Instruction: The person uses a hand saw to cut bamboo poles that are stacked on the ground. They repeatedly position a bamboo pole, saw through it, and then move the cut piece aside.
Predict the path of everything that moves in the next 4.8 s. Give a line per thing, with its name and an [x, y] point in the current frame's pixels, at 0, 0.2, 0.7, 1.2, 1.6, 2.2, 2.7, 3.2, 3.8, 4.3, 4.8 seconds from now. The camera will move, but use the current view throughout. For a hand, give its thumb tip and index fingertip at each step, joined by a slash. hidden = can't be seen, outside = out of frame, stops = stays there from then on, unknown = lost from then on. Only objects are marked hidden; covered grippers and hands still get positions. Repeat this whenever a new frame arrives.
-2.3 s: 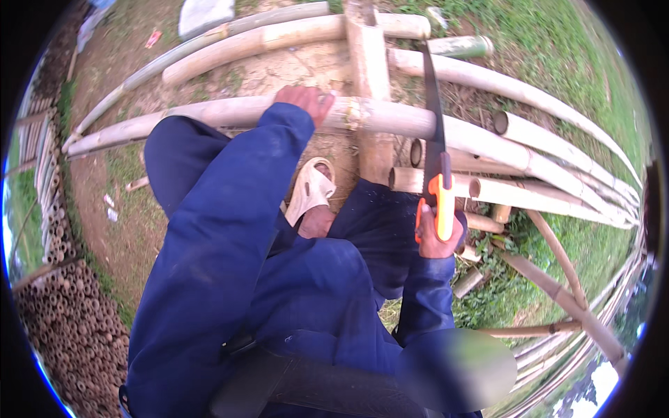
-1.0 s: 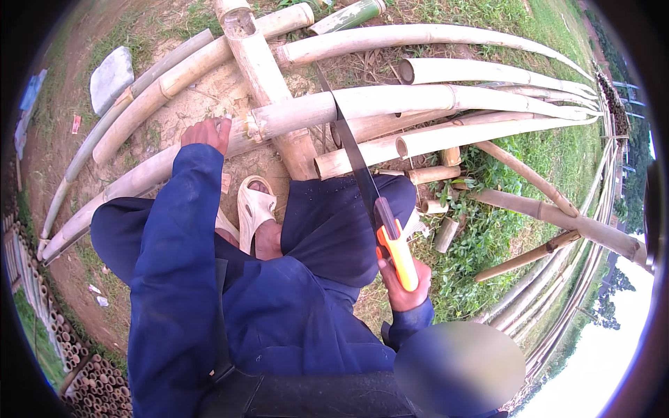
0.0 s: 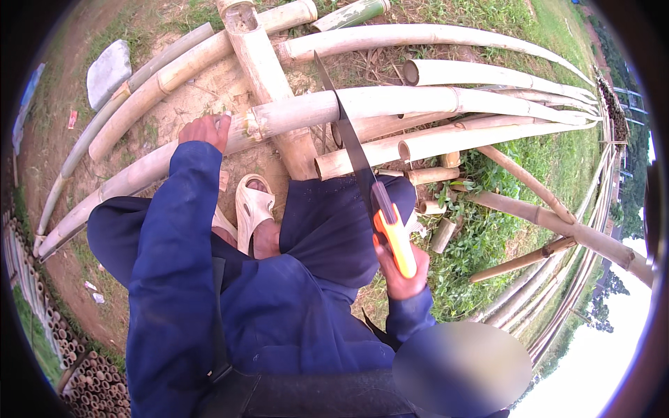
hand saw with orange handle: [366, 180] [349, 121] [362, 133] [489, 117] [500, 151] [483, 133] [495, 184] [554, 219] [518, 254] [443, 255] [435, 245]
shorter pale bamboo pole: [167, 160] [164, 155] [164, 148] [123, 95] [116, 54] [125, 69] [120, 70] [140, 56] stops
long pale bamboo pole: [460, 100] [462, 95] [464, 99] [461, 97] [461, 97] [461, 97] [461, 97] [461, 97] [495, 102] [510, 90] [299, 57]
left hand: [227, 115]/[215, 125] [224, 108]/[211, 115] [226, 100]/[214, 110] [203, 26]/[190, 43] outside [185, 37]/[181, 31] [176, 35]/[172, 26] [358, 82]/[354, 66] [390, 116]/[387, 79] [348, 75]/[357, 43] [57, 170]/[49, 137]
right hand: [376, 241]/[378, 229] [351, 188]/[355, 189] [364, 219]/[367, 207] [453, 242]/[445, 244] [471, 273]/[463, 283] [472, 255]/[459, 269] [469, 267]/[460, 273] [442, 275]/[438, 277] [375, 280]/[384, 279] [339, 255]/[349, 246] [386, 255]/[390, 251]

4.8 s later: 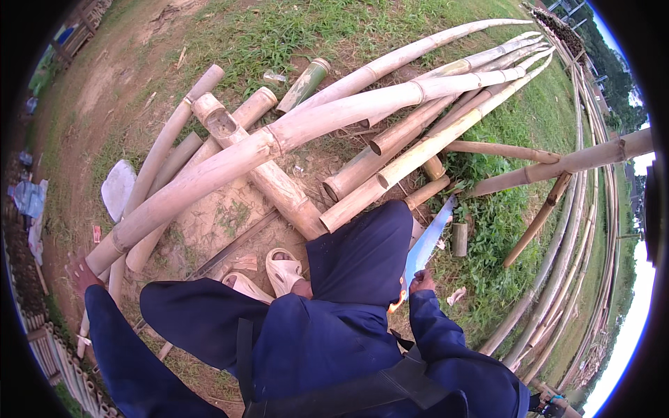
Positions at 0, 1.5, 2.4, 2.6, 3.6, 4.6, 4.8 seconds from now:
long pale bamboo pole: [274, 140] [350, 174] [316, 203] [306, 214] [289, 223] [146, 266] [172, 261]
left hand: [94, 277]/[80, 248] [341, 203]/[326, 181] [271, 263]/[258, 234] [244, 284]/[232, 257] [206, 307]/[193, 281] [146, 305]/[131, 282] [170, 306]/[154, 283]
right hand: [413, 278]/[416, 273] [420, 276]/[428, 275] [353, 211]/[373, 202] [349, 214]/[358, 181] [333, 205]/[314, 189] [213, 201]/[195, 189] [235, 201]/[216, 189]

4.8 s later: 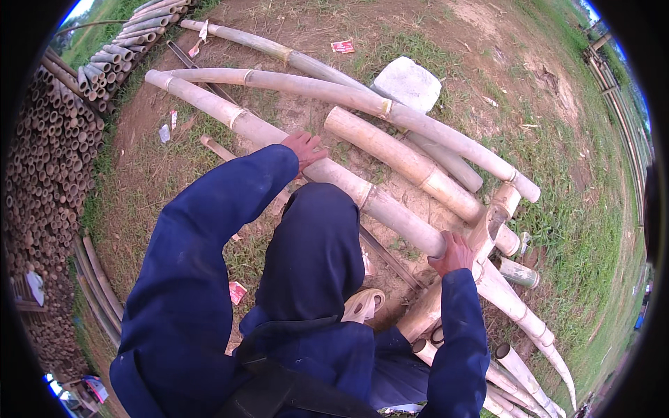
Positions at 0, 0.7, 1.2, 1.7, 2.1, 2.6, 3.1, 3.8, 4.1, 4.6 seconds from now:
shorter pale bamboo pole: [361, 100] [361, 100] [361, 100] [361, 100] [392, 107] [368, 87] [342, 158] [405, 83] [406, 75] [406, 75]
long pale bamboo pole: [368, 196] [373, 159] [380, 185] [376, 234] [369, 232] [356, 221] [374, 231] stops
thin split bamboo strip: [371, 240] [371, 240] [371, 240] [371, 240] [371, 240] [371, 240] [371, 240] [371, 240] [371, 240] [300, 164]
left hand: [294, 173]/[319, 152] [312, 135]/[332, 120] [320, 149]/[341, 139] [286, 193]/[302, 179] [282, 210]/[303, 189] [290, 208]/[308, 189] [285, 117]/[297, 123] [273, 180]/[271, 173] [287, 195]/[283, 172] [319, 183]/[321, 172]
right hand: [433, 256]/[442, 233] [437, 223]/[450, 200] [438, 252]/[451, 233] [423, 257]/[439, 230] [470, 168]/[485, 142] [490, 155]/[492, 131] [464, 254]/[473, 229] [467, 142]/[481, 119] [429, 207]/[435, 202] [392, 232]/[402, 224]

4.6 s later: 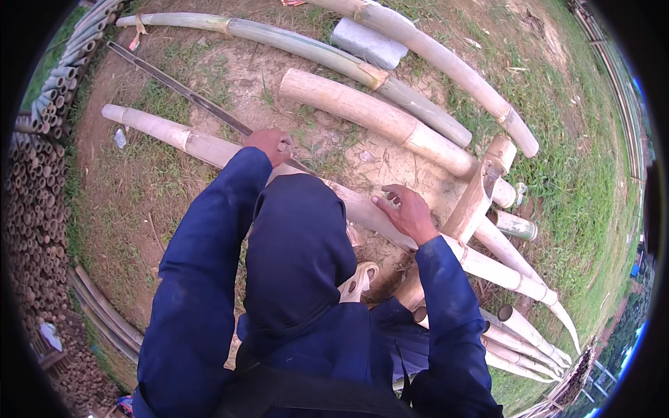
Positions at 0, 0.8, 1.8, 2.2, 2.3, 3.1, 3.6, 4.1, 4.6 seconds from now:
long pale bamboo pole: [353, 206] [353, 206] [353, 206] [353, 206] [353, 206] [353, 206] [353, 206] [353, 206] [366, 223]
thin split bamboo strip: [261, 141] [286, 132] [285, 179] [255, 188] [265, 186] [280, 183] [402, 233] [393, 230] [354, 210]
left hand: [287, 157]/[287, 144] [282, 121]/[291, 112] [293, 162]/[289, 149] [307, 173]/[303, 165] [303, 176]/[297, 165] [292, 170]/[283, 145] [290, 171]/[305, 150] [314, 189]/[331, 162] [315, 185]/[318, 171]
right hand: [376, 202]/[387, 191] [398, 185]/[416, 151] [494, 270]/[505, 251] [502, 268]/[510, 249] [499, 271]/[506, 252] [488, 259]/[494, 240] [473, 256]/[477, 238] [442, 262]/[456, 226] [428, 250]/[440, 229]

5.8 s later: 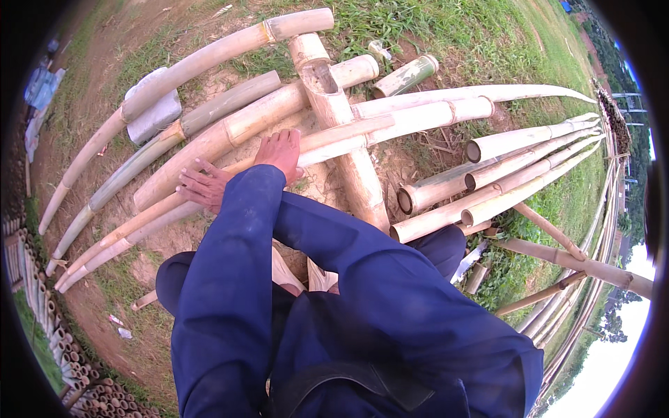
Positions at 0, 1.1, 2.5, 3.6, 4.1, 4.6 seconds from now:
hand saw with orange handle: hidden [442, 275] [430, 176] [419, 184] [416, 174] [406, 130]
long pale bamboo pole: [311, 156] [334, 141] [323, 151] [322, 152] [323, 153] [297, 149]
thin split bamboo strip: [235, 169] [226, 199] [259, 182] [264, 175] [264, 174] [244, 177]
left hand: [302, 176]/[294, 135] [321, 162]/[305, 119] [315, 161]/[301, 136] [315, 162]/[302, 136] [316, 163]/[303, 136] [299, 105]/[286, 89]
right hand: [204, 210]/[185, 191] [402, 293]/[405, 294] [433, 228]/[436, 222] [425, 233]/[428, 225] [423, 225]/[424, 218] [416, 182]/[416, 174]

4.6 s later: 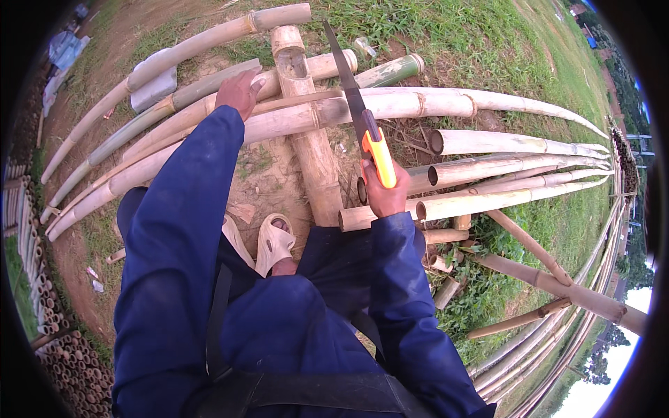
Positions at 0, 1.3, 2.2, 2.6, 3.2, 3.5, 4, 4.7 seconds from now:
hand saw with orange handle: [360, 113] [363, 140] [362, 121] [375, 175] [367, 138] stops
long pale bamboo pole: [261, 126] [280, 123] [281, 120] [279, 130] [276, 130] [273, 131] [278, 135] [269, 136]
thin split bamboo strip: [188, 131] [234, 106] [234, 106] [234, 106] [234, 106] [234, 106] [215, 122] hidden
left hand: [266, 87]/[260, 73] [292, 106]/[279, 118] [288, 105]/[278, 119] [291, 116]/[282, 127] [291, 113]/[283, 124] [285, 110]/[275, 110] [294, 111]/[285, 112] [298, 113]/[285, 122]
right hand: [366, 165]/[368, 159] [366, 199]/[369, 192] [366, 181]/[368, 179] [377, 227]/[379, 221] [374, 198]/[375, 188] [372, 193]/[374, 182] stops

